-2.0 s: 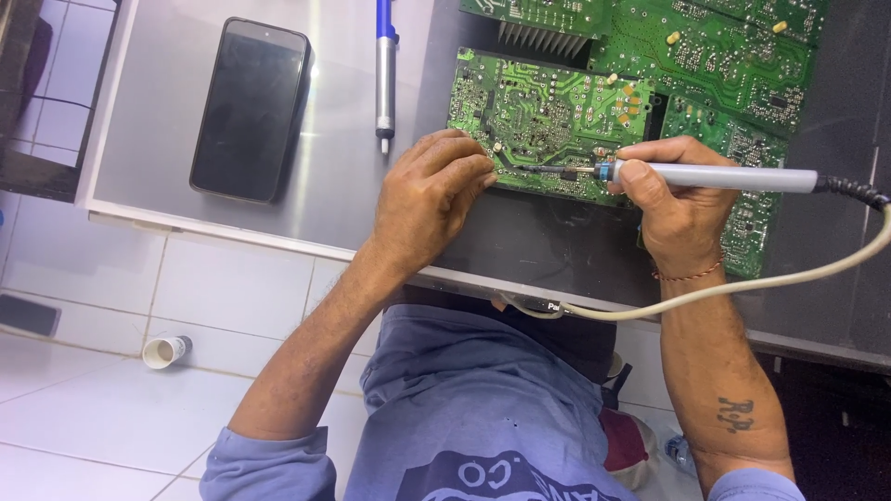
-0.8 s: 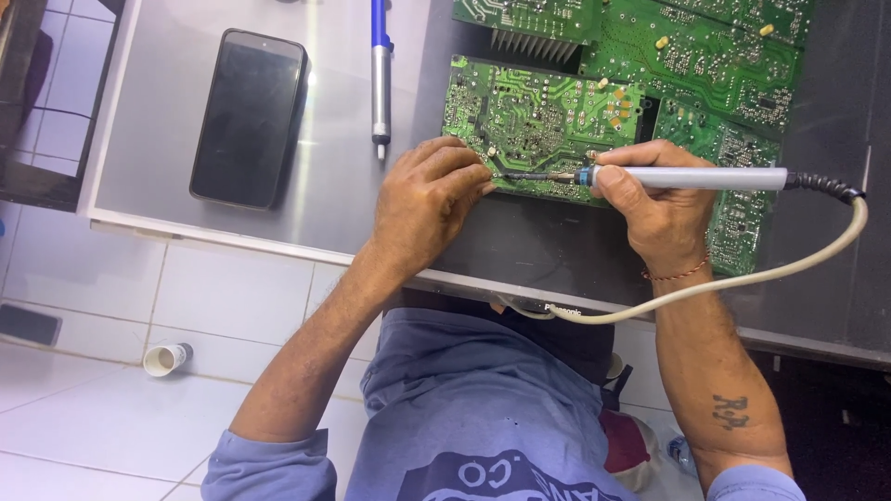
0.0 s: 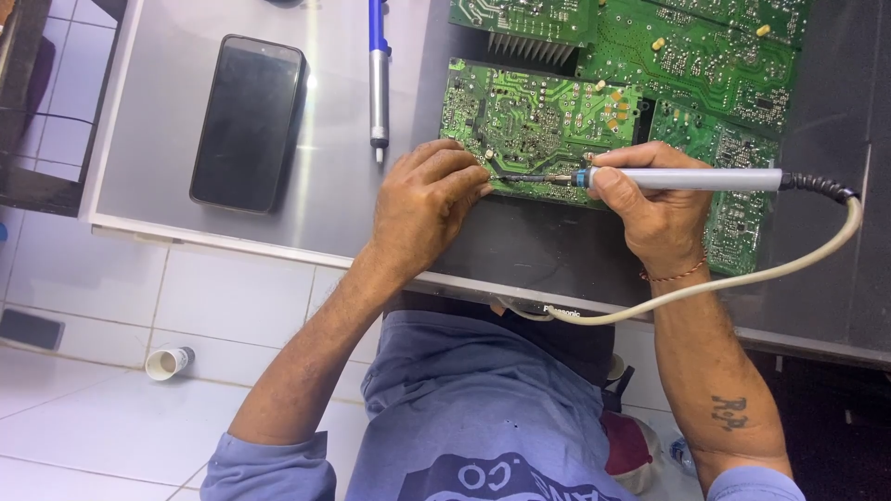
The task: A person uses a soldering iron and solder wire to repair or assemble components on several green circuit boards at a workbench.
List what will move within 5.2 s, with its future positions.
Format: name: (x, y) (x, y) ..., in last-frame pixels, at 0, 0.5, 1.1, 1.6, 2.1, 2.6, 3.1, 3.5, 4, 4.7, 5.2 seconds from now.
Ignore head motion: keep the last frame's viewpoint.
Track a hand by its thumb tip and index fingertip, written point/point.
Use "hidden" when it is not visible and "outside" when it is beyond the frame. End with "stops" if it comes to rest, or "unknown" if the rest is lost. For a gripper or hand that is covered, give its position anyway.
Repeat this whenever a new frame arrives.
black smartphone: (248, 124) (248, 124) (254, 118) (169, 117) (162, 129) stops
left hand: (489, 181)/(489, 179) (506, 201)/(484, 164) (294, 160)/(206, 112) (208, 149)/(116, 121) (201, 153)/(117, 136) (429, 199)/(416, 175) (445, 190)/(443, 178) (477, 179)/(474, 172) (474, 173)/(473, 171) (478, 171)/(494, 159) (476, 170)/(492, 161)
right hand: (597, 166)/(596, 159) (608, 168)/(608, 160) (616, 167)/(615, 159) (617, 166)/(616, 158) (616, 167)/(616, 157) (616, 168)/(615, 157) (616, 168)/(616, 159) (615, 168)/(615, 160) (615, 170)/(615, 160) (614, 174)/(610, 167) (608, 175)/(605, 168)

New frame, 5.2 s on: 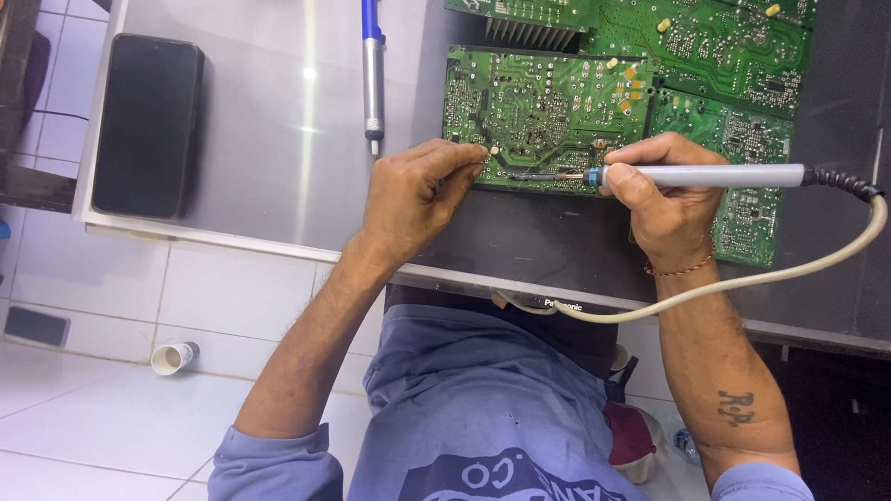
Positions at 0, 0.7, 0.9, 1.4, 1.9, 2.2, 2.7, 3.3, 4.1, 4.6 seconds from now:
left hand: (473, 163)/(489, 153) (473, 160)/(487, 150) (472, 156)/(482, 152) (489, 166)/(483, 165) stops

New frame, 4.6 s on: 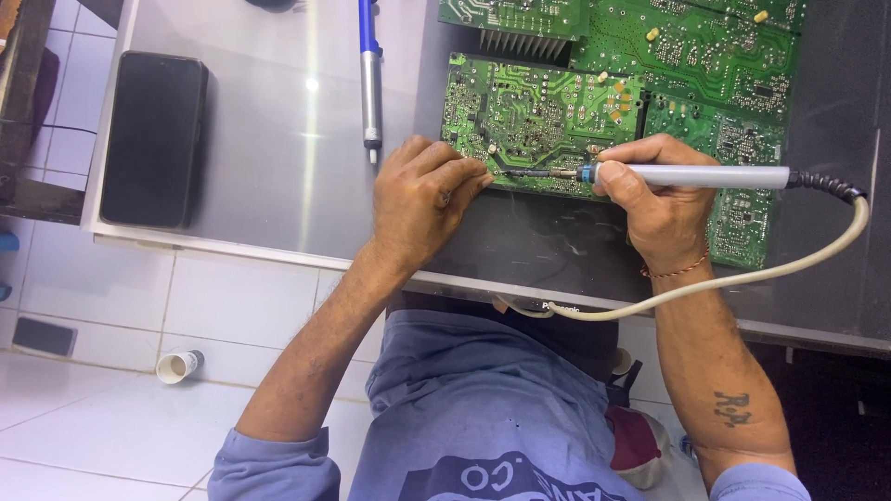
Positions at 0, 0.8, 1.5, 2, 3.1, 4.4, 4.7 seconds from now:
left hand: (487, 172)/(483, 171) (484, 170)/(483, 169) (481, 167)/(477, 164) (487, 169)/(475, 166) (478, 165)/(466, 163) (489, 163)/(478, 165) (490, 162)/(478, 162)
right hand: (600, 160)/(599, 155) (601, 162)/(599, 155) (609, 162)/(608, 155) (619, 165)/(615, 161) (611, 164)/(609, 158) stops

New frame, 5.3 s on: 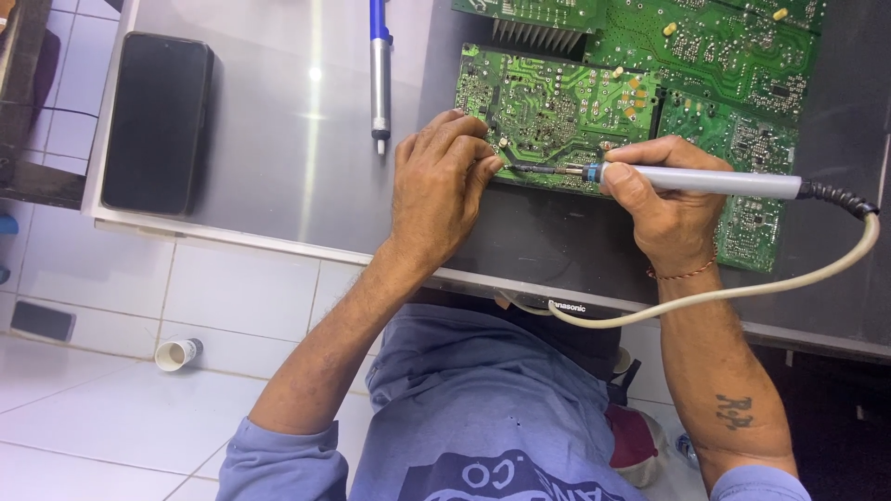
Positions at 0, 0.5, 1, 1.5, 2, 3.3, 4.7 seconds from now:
right hand: (612, 165)/(610, 157) (610, 165)/(609, 156) (614, 163)/(613, 155) (622, 163)/(622, 154) (599, 167)/(600, 157) stops

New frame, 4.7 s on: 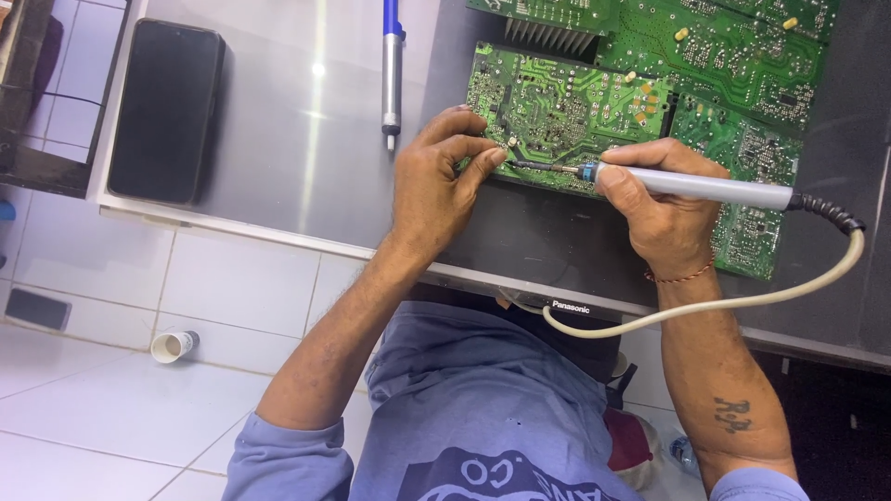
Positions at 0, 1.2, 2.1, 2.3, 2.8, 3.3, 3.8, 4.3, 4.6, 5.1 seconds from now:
left hand: (503, 149)/(498, 146) (508, 152)/(498, 147) (430, 119)/(446, 140) (434, 118)/(442, 136) (467, 135)/(458, 129) (488, 152)/(478, 158) stops
right hand: (604, 168)/(607, 158) (601, 160)/(604, 157) (620, 164)/(621, 152) (621, 164)/(620, 152) (621, 164)/(620, 153) (618, 168)/(616, 156) (614, 166)/(614, 158) (610, 169)/(611, 157) stops

